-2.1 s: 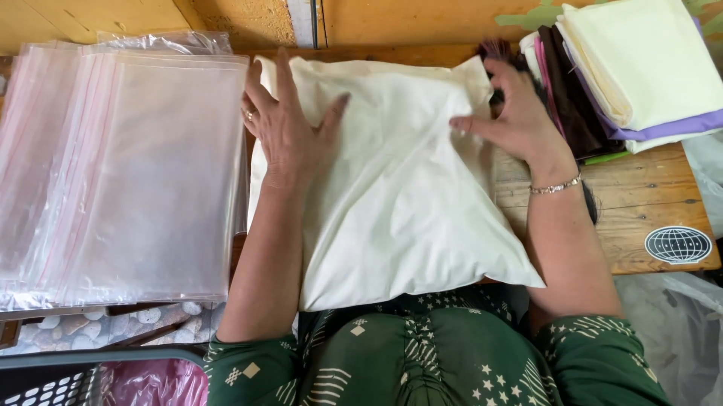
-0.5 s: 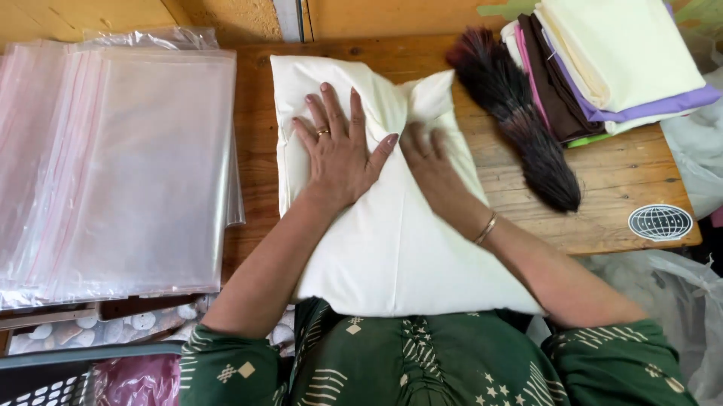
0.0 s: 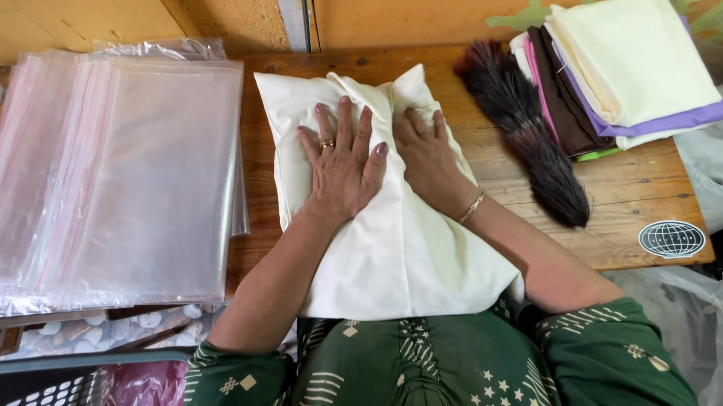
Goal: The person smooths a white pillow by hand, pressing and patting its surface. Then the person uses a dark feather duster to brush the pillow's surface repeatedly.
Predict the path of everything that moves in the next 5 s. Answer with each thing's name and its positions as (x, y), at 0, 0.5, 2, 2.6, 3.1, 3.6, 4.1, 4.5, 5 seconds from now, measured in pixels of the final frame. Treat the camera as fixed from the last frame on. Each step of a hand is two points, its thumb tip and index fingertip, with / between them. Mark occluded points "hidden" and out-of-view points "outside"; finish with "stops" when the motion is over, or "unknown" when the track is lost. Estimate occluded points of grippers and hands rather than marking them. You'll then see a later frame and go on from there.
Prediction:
white pillow: (382, 201) (380, 185) (390, 183) (397, 168) (392, 150) (384, 149) (386, 151) (432, 167) (398, 159)
dark feather duster: (526, 133) (526, 133) (526, 133) (526, 133) (526, 133) (526, 133) (538, 128) (634, 104) (511, 82)
left hand: (381, 147)/(367, 106) (384, 154)/(353, 104) (359, 121)/(314, 83) (433, 229)/(393, 167) (388, 173)/(352, 152) (419, 203)/(390, 141) (450, 176)/(388, 117) (460, 213)/(465, 141) (436, 225)/(387, 164)
right hand: (406, 154)/(392, 123) (440, 102)/(456, 96) (412, 190)/(419, 138) (443, 208)/(473, 154) (455, 189)/(473, 139) (412, 231)/(419, 174) (557, 178)/(568, 168) (621, 180)/(624, 178) (557, 109)/(549, 100)

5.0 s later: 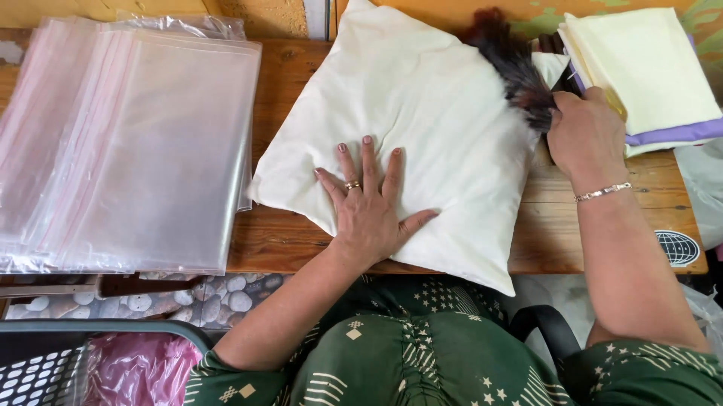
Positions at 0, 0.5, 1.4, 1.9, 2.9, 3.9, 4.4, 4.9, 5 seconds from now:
white pillow: (407, 147) (407, 148) (422, 147) (414, 166) (422, 171) (399, 166) (400, 165) (399, 173) (398, 178)
dark feather duster: (522, 81) (437, 80) (499, 128) (487, 96) (460, 159) (512, 116) (558, 140) stops
left hand: (439, 215)/(397, 149) (435, 212)/(399, 148) (365, 156)/(340, 107) (438, 267)/(434, 232) (384, 179)/(371, 164) (418, 206)/(395, 151) (411, 206)/(384, 154) (404, 222)/(373, 188) (398, 179)/(361, 177)
right hand: (562, 114)/(555, 105) (494, 99)/(479, 87) (493, 190)/(528, 150) (555, 130)/(547, 104) (494, 229)/(503, 187) (530, 189)/(526, 158) (583, 207)/(577, 179) (586, 202)/(581, 181) (576, 194)/(586, 180)

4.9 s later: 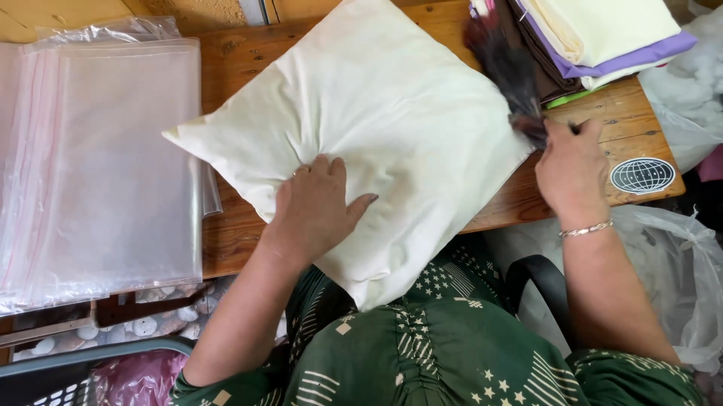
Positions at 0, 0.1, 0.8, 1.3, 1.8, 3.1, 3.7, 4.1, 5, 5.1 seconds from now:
white pillow: (359, 147) (358, 151) (387, 118) (382, 137) (393, 132) (408, 146) (369, 121) (372, 110) (369, 148) (360, 149)
dark feather duster: (514, 88) (511, 87) (473, 9) (465, 71) (390, 164) (414, 140) (361, 81) (514, 62) (439, 29) (351, 87)
left hand: (373, 195)/(337, 167) (357, 151)/(321, 156) (303, 130)/(268, 135) (408, 180)/(368, 122) (398, 189)/(371, 141) (325, 100)/(307, 97) (368, 155)/(320, 106) (388, 165)/(356, 114) (311, 212)/(323, 192) (341, 199)/(319, 161)
right hand: (553, 144)/(546, 124) (541, 137)/(550, 121) (495, 18)/outside (525, 140)/(507, 112) (469, 211)/(445, 190) (477, 198)/(478, 171) (449, 155)/(430, 120) (554, 136)/(542, 116) (515, 123)/(494, 74) (452, 166)/(419, 126)

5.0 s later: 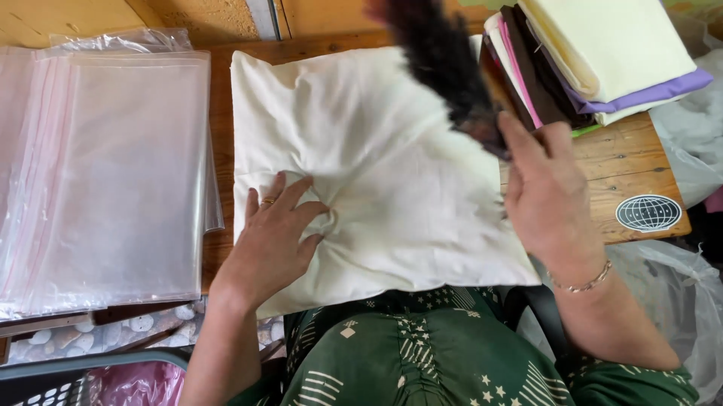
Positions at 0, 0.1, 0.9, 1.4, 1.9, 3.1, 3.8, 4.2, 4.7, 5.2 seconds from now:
white pillow: (375, 175) (366, 177) (361, 175) (362, 177) (373, 169) (343, 22) (358, 166) (378, 175) (383, 184) (388, 179)
dark feather duster: (452, 77) (360, 126) (380, 164) (467, 103) (489, 108) (519, 152) (539, 137) (379, 174) (482, 65) (512, 116)
left hand: (313, 236)/(327, 216) (343, 227)/(324, 186) (379, 217)/(347, 158) (369, 211)/(335, 153) (321, 190)/(287, 153) (239, 47)/(220, 11) (389, 185)/(369, 136) (406, 210)/(395, 178) (406, 206)/(380, 148) (405, 206)/(382, 147)
right hand: (524, 162)/(505, 114) (457, 200)/(426, 159) (463, 216)/(439, 180) (519, 183)/(506, 146) (546, 172)/(536, 136) (557, 64)/(554, 36) (582, 196)/(583, 187) (492, 221)/(467, 195) (530, 104)/(524, 79) (562, 184)/(547, 158)

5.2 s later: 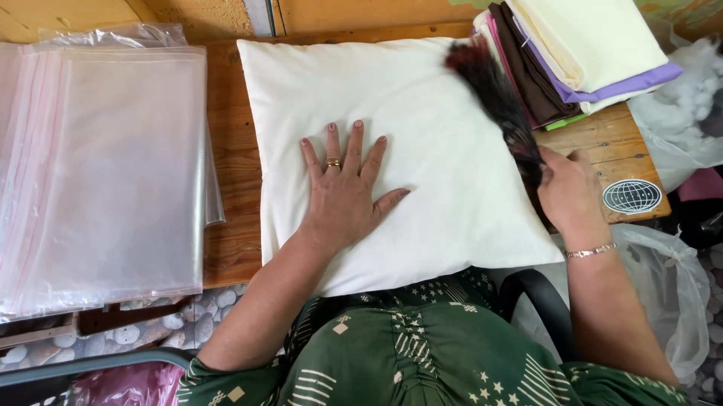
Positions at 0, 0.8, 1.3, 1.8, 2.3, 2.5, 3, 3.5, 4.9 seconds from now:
white pillow: (390, 167) (383, 169) (378, 166) (389, 170) (381, 150) (358, 134) (378, 126) (371, 126) (352, 131)
dark feather duster: (503, 107) (362, 191) (348, 90) (491, 89) (367, 49) (327, 30) (355, 132) (345, 164) (361, 146)
left hand: (407, 192)/(383, 135) (385, 233)/(333, 158) (390, 222)/(345, 136) (320, 141)/(255, 120) (354, 188)/(325, 179) (396, 235)/(368, 202) (376, 166)/(335, 115) (362, 206)/(336, 207) (387, 203)/(353, 161)
right hand: (552, 170)/(537, 146) (443, 194)/(413, 184) (420, 133)/(400, 102) (502, 148)/(502, 129) (462, 64)/(442, 48) (419, 36)/(416, 33) (429, 180)/(404, 139) (434, 206)/(400, 179) (443, 201)/(421, 164)

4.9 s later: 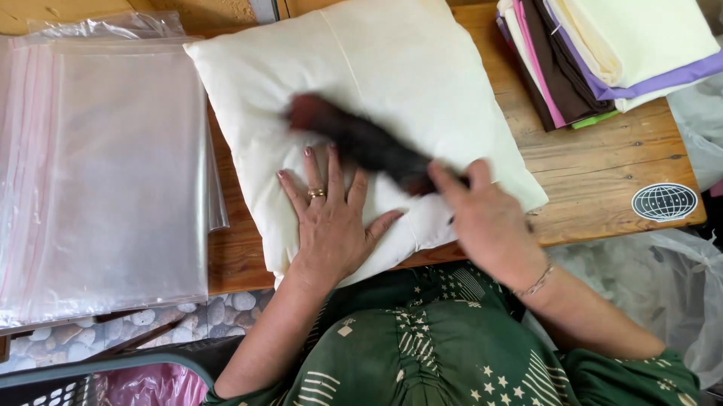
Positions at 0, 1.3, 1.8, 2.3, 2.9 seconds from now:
white pillow: (364, 133) (372, 136) (368, 133) (394, 180) (417, 128)
dark feather duster: (373, 147) (458, 199) (609, 109) (527, 82) hidden
left hand: (401, 212)/(365, 166) (367, 212)/(320, 149) (372, 203)/(369, 207) (367, 218)/(326, 156) (329, 140)/(319, 106)
right hand: (460, 208)/(437, 167) (549, 247)/(526, 215) (644, 179)/(652, 147) (524, 126)/(541, 116) (524, 100)/(598, 10)

